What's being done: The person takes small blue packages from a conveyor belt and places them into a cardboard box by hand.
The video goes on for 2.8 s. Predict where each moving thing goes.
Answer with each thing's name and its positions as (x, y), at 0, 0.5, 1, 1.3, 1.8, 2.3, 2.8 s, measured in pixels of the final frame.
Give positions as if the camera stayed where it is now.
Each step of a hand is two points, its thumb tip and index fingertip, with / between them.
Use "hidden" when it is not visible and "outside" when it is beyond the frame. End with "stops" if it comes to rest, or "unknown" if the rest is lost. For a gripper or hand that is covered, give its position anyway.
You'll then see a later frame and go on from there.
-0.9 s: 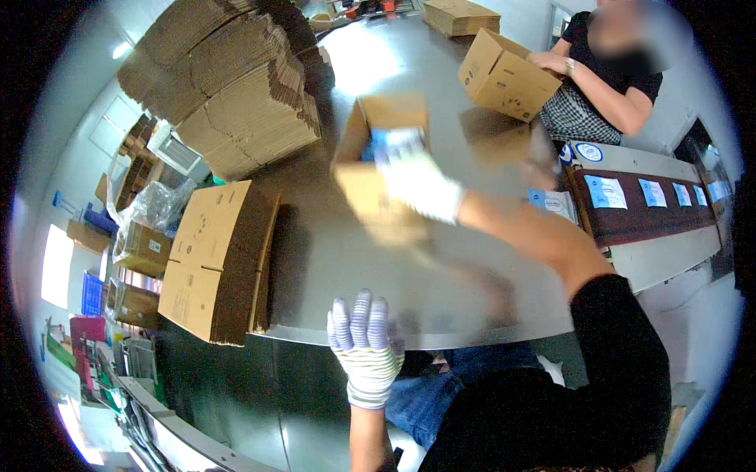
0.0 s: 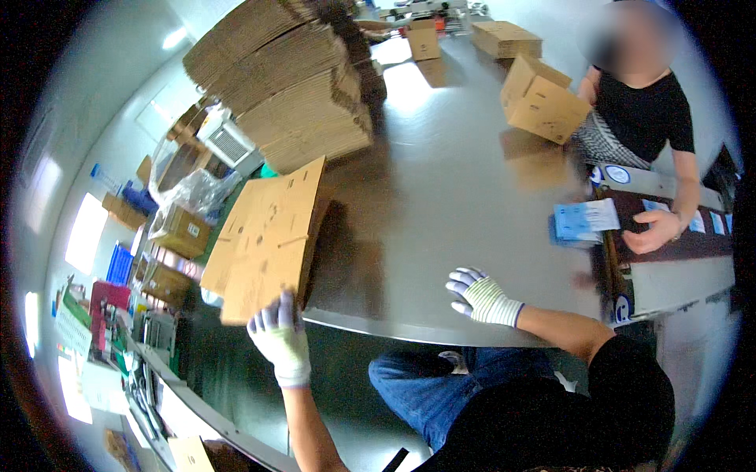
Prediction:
empty foldable cardboard box: (272, 242) (433, 307) (426, 272) (398, 288) (390, 287) (407, 285) (393, 307)
left hand: (295, 311)/(286, 292) (341, 371)/(332, 342) (396, 379)/(360, 315) (415, 378)/(399, 329) (388, 364)/(383, 322) (372, 349)/(351, 310) (367, 321)/(367, 314)
right hand: (455, 307)/(451, 282) (474, 268)/(460, 217) (424, 298)/(432, 290) (398, 318)/(400, 310) (407, 259)/(402, 259) (390, 243)/(396, 229) (417, 246)/(420, 236)

